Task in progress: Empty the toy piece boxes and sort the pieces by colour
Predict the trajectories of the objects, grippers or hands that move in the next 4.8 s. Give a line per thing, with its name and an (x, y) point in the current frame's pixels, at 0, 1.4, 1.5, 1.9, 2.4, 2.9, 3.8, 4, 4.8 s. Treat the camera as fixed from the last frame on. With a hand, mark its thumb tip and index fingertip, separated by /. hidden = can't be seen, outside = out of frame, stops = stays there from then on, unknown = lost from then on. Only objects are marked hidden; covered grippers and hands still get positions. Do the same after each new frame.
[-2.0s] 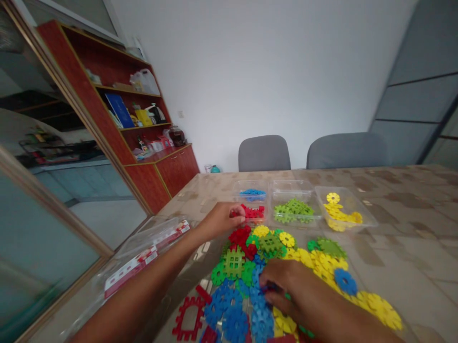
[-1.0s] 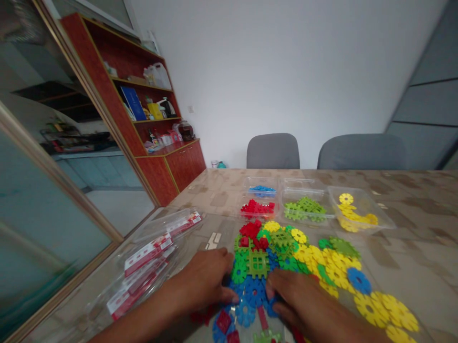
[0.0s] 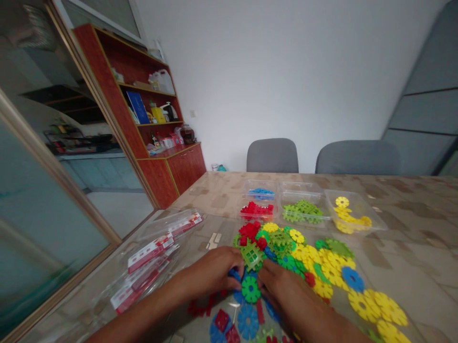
bunch of blue gear discs: (239, 281) (248, 281) (249, 285) (253, 286) (260, 279) (260, 277) (259, 201) (259, 189) hidden
left hand: (242, 294)/(240, 283) (244, 293)/(242, 275) (246, 305)/(244, 286) (247, 310)/(255, 279) (251, 289)/(248, 278) (260, 286)/(255, 272) unknown
right hand: (261, 287)/(257, 293) (285, 328)/(268, 296) (286, 314)/(271, 298) (296, 319)/(269, 291) (278, 287)/(270, 281) (273, 281)/(265, 268) (286, 255)/(283, 261) (292, 247)/(289, 253) (296, 265)/(291, 271)

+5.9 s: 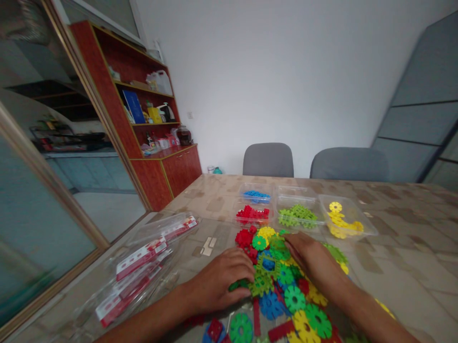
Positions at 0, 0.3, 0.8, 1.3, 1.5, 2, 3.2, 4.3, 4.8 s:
light green lattice square: (280, 250) (271, 270) (267, 276) (246, 302) (253, 289) (270, 280) (300, 212) (301, 215) hidden
light green lattice square: (261, 280) (252, 298) (248, 299) (250, 310) (251, 315) stops
solid light green toothed square: (335, 252) (335, 252) (335, 252) (335, 252) (335, 252) (335, 252) (335, 252) (329, 253) (305, 258)
left hand: (255, 297)/(258, 292) (251, 314)/(251, 299) (248, 328)/(248, 285) (235, 266)/(238, 261) (236, 275)/(240, 265) (238, 277)/(243, 269) (238, 276)/(243, 270) (234, 292)/(253, 268) (246, 276)/(254, 272)
right hand: (284, 243)/(280, 252) (277, 254)/(269, 253) (277, 284)/(268, 262) (255, 310)/(245, 300) (266, 302)/(254, 281) (277, 278)/(269, 265) (298, 202)/(304, 212) (338, 266)/(326, 262) (324, 259)/(311, 253)

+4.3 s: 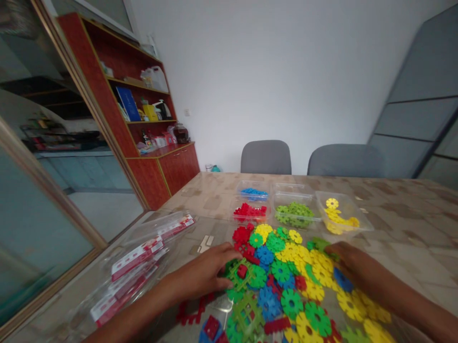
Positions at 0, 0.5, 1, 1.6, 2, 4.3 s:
solid light green toothed square: (326, 249) (302, 255) (274, 284) (273, 290) (274, 288) hidden
large blue gear disc: (343, 279) (339, 285) hidden hidden hidden (318, 258)
left hand: (231, 289)/(250, 265) (243, 274)/(251, 270) (265, 293)/(276, 279) (273, 297)/(283, 289) (272, 293)/(282, 288) (291, 326)/(290, 322)
right hand: (335, 261)/(322, 257) (320, 255)/(308, 250) (316, 278)/(302, 263) (296, 252)/(306, 269) (290, 273)/(289, 263) outside/(306, 322)

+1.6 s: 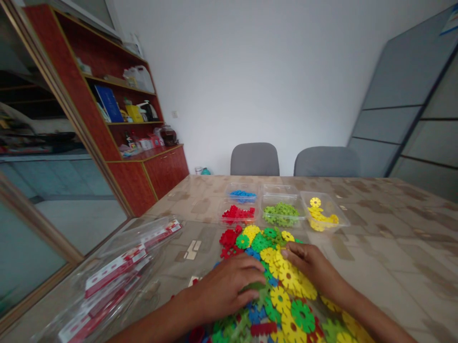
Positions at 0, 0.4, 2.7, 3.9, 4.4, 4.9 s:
solid light green toothed square: (259, 291) (260, 288) hidden (244, 285) stops
bunch of green gear discs: hidden hidden hidden (271, 239) (267, 244) (268, 250)
left hand: (259, 298)/(268, 289) (258, 294)/(268, 288) (276, 325)/(275, 321) (262, 246)/(263, 243) (263, 259)/(263, 249) (258, 266)/(264, 256)
right hand: (282, 251)/(291, 267) (276, 272)/(276, 263) (313, 341)/(291, 319) unknown

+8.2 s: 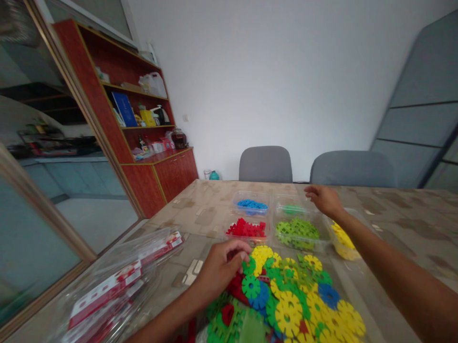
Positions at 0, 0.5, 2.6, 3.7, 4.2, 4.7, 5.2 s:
bunch of small yellow gear discs: hidden (289, 324) (289, 324) (285, 317) (291, 321) (354, 223) (352, 243)
bunch of red gear discs: (235, 277) (235, 277) (235, 277) (235, 301) (236, 313) (234, 299) (231, 289)
left hand: (246, 254)/(252, 255) (246, 278)/(253, 271) (276, 317)/(285, 302) (251, 302)/(262, 286) (247, 327)/(262, 303) (237, 294)/(250, 292) (239, 296)/(250, 270)
right hand: (301, 191)/(302, 189) (340, 296)/(327, 284) outside (294, 334)/(281, 302) (294, 320)/(297, 307) (354, 220)/(360, 224) (350, 279)/(341, 275)

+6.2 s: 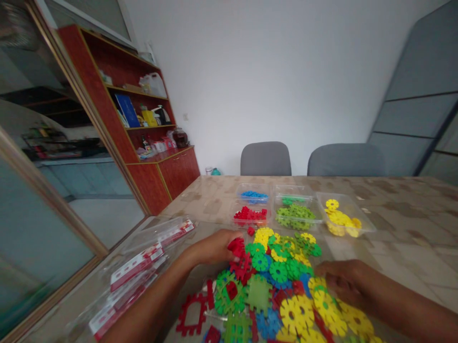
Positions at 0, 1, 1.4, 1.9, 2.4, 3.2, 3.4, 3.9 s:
bunch of red gear discs: (238, 249) (250, 214) stops
bunch of large yellow gear discs: (296, 313) (296, 313) (296, 313) (296, 313) (296, 313) (292, 310) (291, 314) (271, 244)
right hand: (322, 287)/(326, 296) (328, 285)/(333, 293) (376, 332)/(342, 292) (327, 299)/(323, 298) unknown

